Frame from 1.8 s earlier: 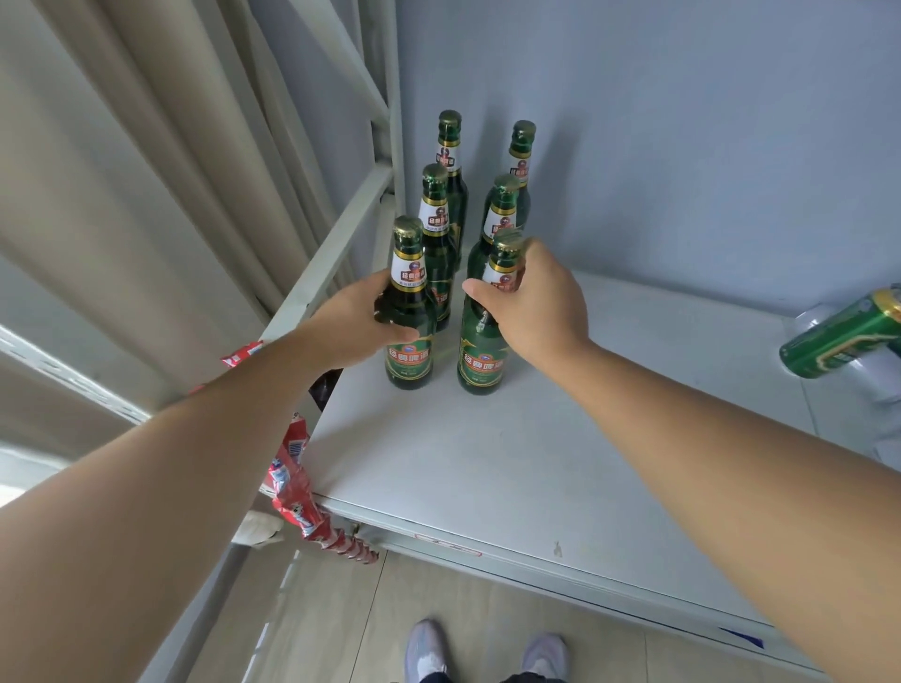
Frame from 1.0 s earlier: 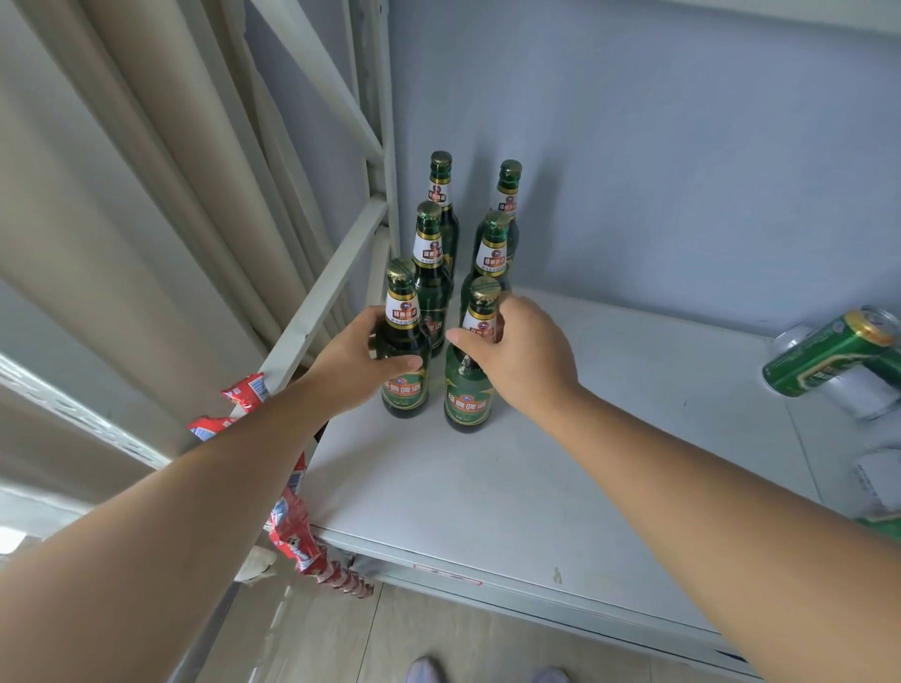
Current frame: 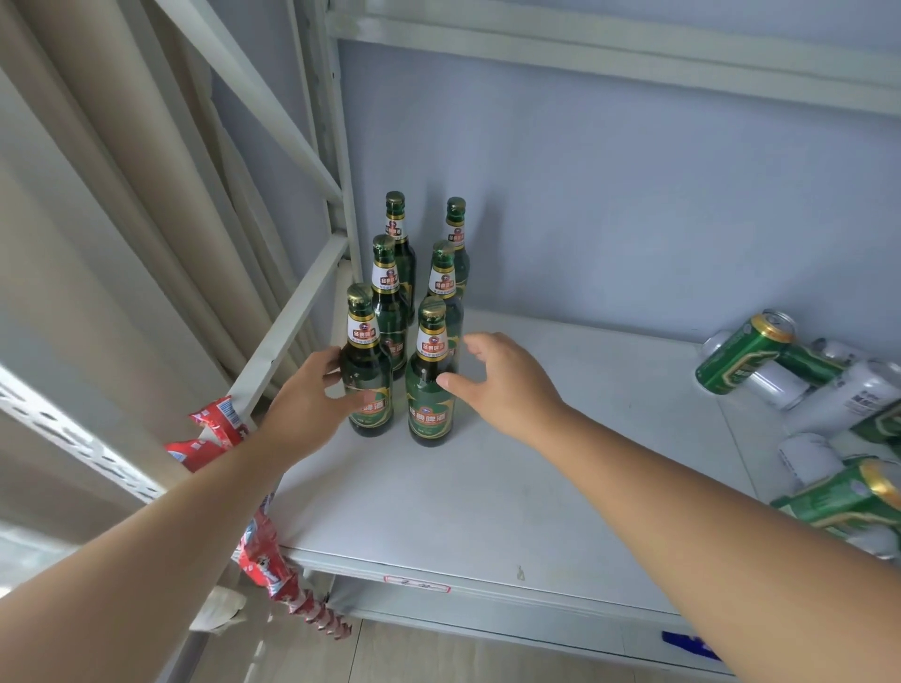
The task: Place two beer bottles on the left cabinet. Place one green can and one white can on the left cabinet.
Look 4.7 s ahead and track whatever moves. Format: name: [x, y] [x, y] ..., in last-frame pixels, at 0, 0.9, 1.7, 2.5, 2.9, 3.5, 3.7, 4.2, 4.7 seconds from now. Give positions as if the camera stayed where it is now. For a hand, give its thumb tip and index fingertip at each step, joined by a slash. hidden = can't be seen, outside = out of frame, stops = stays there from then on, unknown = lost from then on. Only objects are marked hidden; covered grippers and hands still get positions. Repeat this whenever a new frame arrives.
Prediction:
green beer can with gold rim: [842, 500] [842, 500] [842, 500] [842, 500] [848, 500] [850, 498] [855, 498] [831, 475] [698, 399]
white beer can: [845, 399] [845, 399] [845, 399] [845, 399] [845, 399] [859, 395] [840, 394] [879, 384] [832, 347]
left hand: [374, 395]/[345, 352] [539, 480]/[492, 427] [777, 540]/[733, 480] [832, 504]/[801, 444] [892, 545]/[838, 466] [899, 533]/[844, 471] outside/[846, 474] [858, 504]/[836, 464] [725, 409]/[688, 386]
right hand: [440, 374]/[460, 341] [750, 484]/[753, 426] outside outside outside [888, 395]/outside [852, 387]/[873, 375] [895, 370]/outside [849, 332]/[858, 320]

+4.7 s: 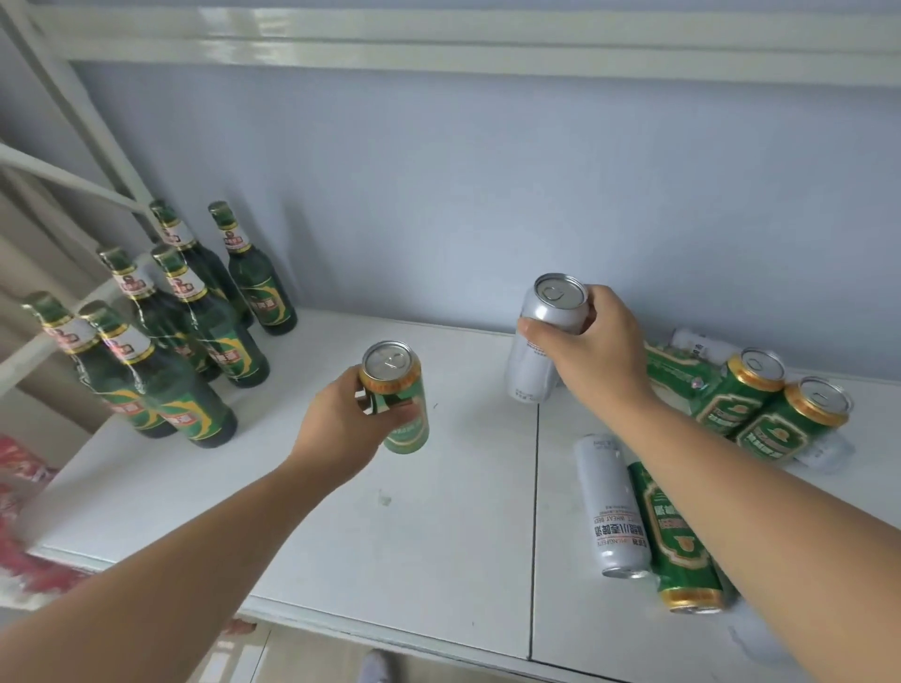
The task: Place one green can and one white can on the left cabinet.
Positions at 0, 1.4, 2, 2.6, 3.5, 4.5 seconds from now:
green beer can with gold rim: [397, 397] [328, 307] stops
white beer can: [545, 338] [383, 309] stops
left hand: [414, 407]/[390, 384] [337, 318]/[324, 289] [335, 314]/[325, 282] [334, 311]/[326, 282] [308, 348]/[287, 315] [58, 373]/[65, 372]
right hand: [526, 321]/[557, 307] [365, 311]/[380, 283] [359, 306]/[383, 283] [357, 299]/[388, 284] [340, 344]/[387, 329] [228, 402]/[274, 376]

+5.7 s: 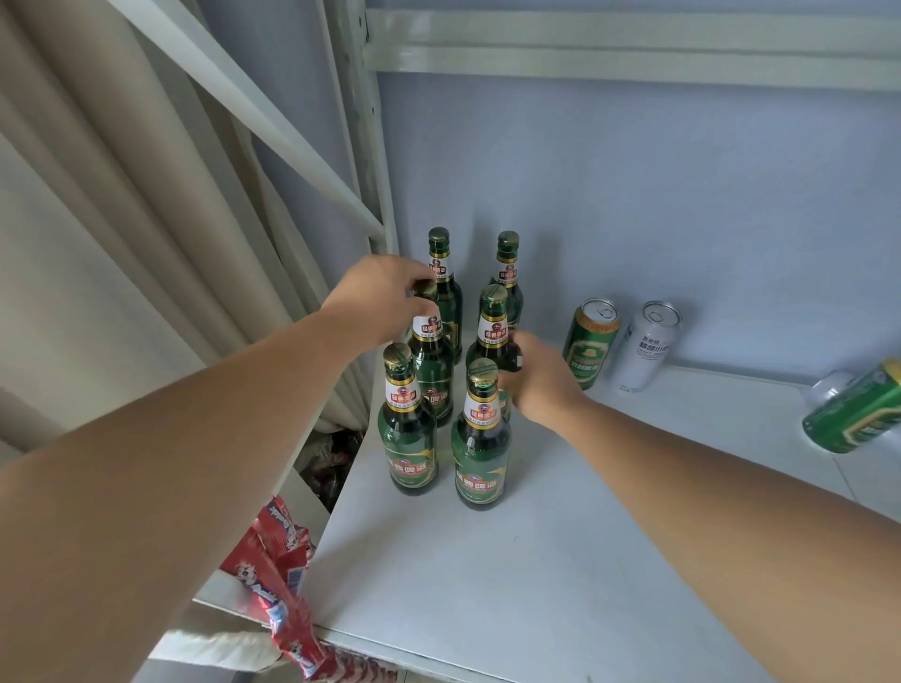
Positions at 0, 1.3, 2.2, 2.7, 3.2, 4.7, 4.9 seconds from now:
green beer can with gold rim: [856, 408] [856, 408] [856, 408] [856, 408] [869, 400] [677, 440] [668, 450]
white beer can: outside outside outside outside outside [829, 473] [797, 468]
left hand: [436, 303]/[432, 271] [704, 348]/[697, 299] outside outside/[853, 388] outside/[850, 391] [693, 461]/[671, 412] [690, 476]/[655, 424]
right hand: [482, 371]/[491, 353] [720, 411]/[735, 381] outside outside outside [840, 477]/[866, 436] [805, 476]/[816, 425]

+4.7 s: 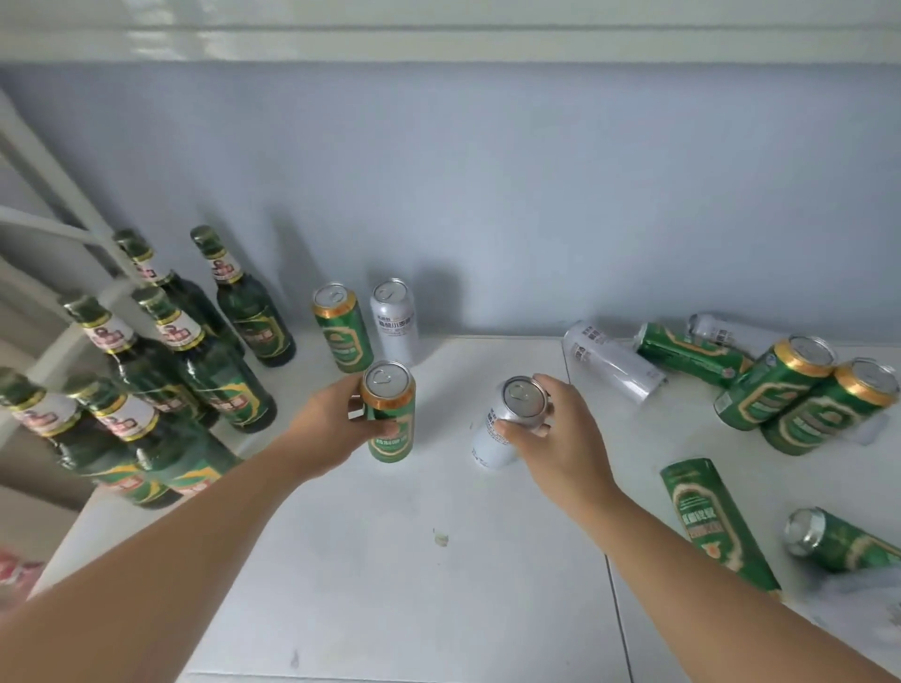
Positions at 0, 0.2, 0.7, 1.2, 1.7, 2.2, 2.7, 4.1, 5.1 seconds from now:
green beer can with gold rim: [389, 413] [370, 425] [367, 424] [360, 419] [315, 378] [318, 380] [327, 372] [328, 380] [328, 380]
white beer can: [508, 423] [488, 422] [493, 423] [484, 414] [406, 369] [392, 370] [392, 373] [387, 379] [387, 379]
left hand: [394, 432]/[386, 387] [377, 447]/[368, 401] [385, 467]/[361, 427] [384, 455]/[357, 429] [337, 418]/[316, 391] [340, 418]/[321, 388] [342, 409]/[325, 378] [358, 454]/[337, 416] [700, 669]/[671, 573]
right hand: [498, 426]/[525, 385] [476, 430]/[492, 381] [469, 462]/[500, 422] [456, 448]/[485, 429] [383, 406]/[412, 383] [373, 404]/[400, 381] [375, 408]/[402, 383] [439, 434]/[476, 390] outside/[840, 655]

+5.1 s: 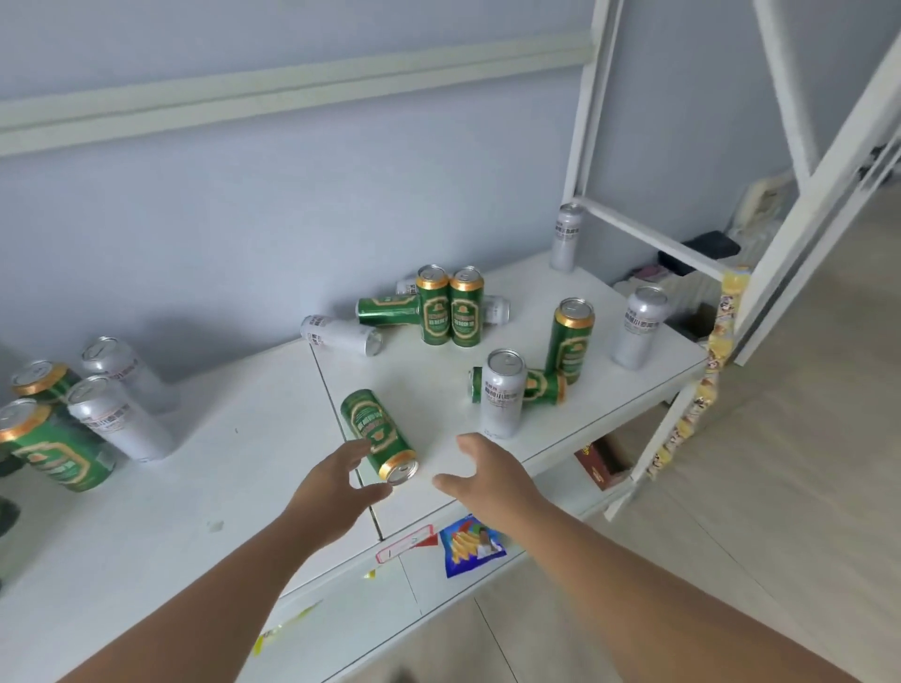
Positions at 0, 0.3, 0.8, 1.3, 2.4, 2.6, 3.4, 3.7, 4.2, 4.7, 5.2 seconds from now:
green beer can with gold rim: [379, 437] [379, 437] [404, 433] [400, 444] [409, 462] [403, 458] [323, 429] [257, 434] [69, 495] [39, 512] [49, 499]
white beer can: [503, 393] [503, 393] [503, 393] [506, 394] [506, 394] [506, 398] [426, 392] [365, 391] [192, 433] [128, 463] [125, 467]
left hand: [388, 487]/[368, 442] [371, 454]/[366, 405] [381, 419]/[429, 400] [392, 456]/[403, 414] [425, 463]/[399, 458] [416, 459]/[402, 458] [341, 442]/[320, 420] [273, 450]/[251, 422] [73, 517]/[47, 482] [38, 539]/[19, 505] [52, 522]/[37, 491]
right hand: [436, 472]/[458, 432] [471, 445]/[492, 418] [493, 419]/[534, 387] [487, 416]/[510, 395] [483, 415]/[506, 387] [484, 421]/[505, 388] [412, 418]/[430, 392] [349, 421]/[369, 391] [170, 468]/[200, 431] [99, 497]/[140, 458] [108, 499]/[138, 462]

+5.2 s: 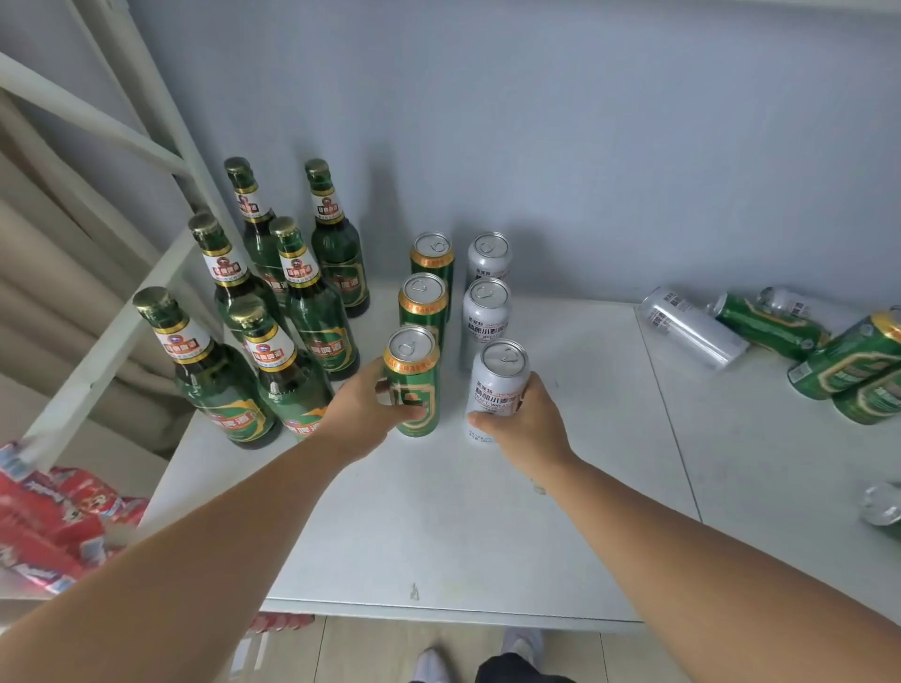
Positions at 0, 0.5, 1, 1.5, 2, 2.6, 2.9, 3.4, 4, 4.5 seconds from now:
left hand: [422, 411]/[410, 370] [423, 415]/[415, 366] [423, 416]/[415, 365] [424, 417]/[411, 378] [419, 419]/[409, 386] [554, 494]/[512, 443] [737, 545]/[688, 483] outside/[869, 563] outside outside
right hand: [474, 416]/[501, 389] [469, 416]/[497, 383] [469, 414]/[496, 379] [478, 418]/[502, 385] [502, 415]/[518, 389] [638, 478]/[653, 437] [827, 540]/[837, 497] outside outside outside

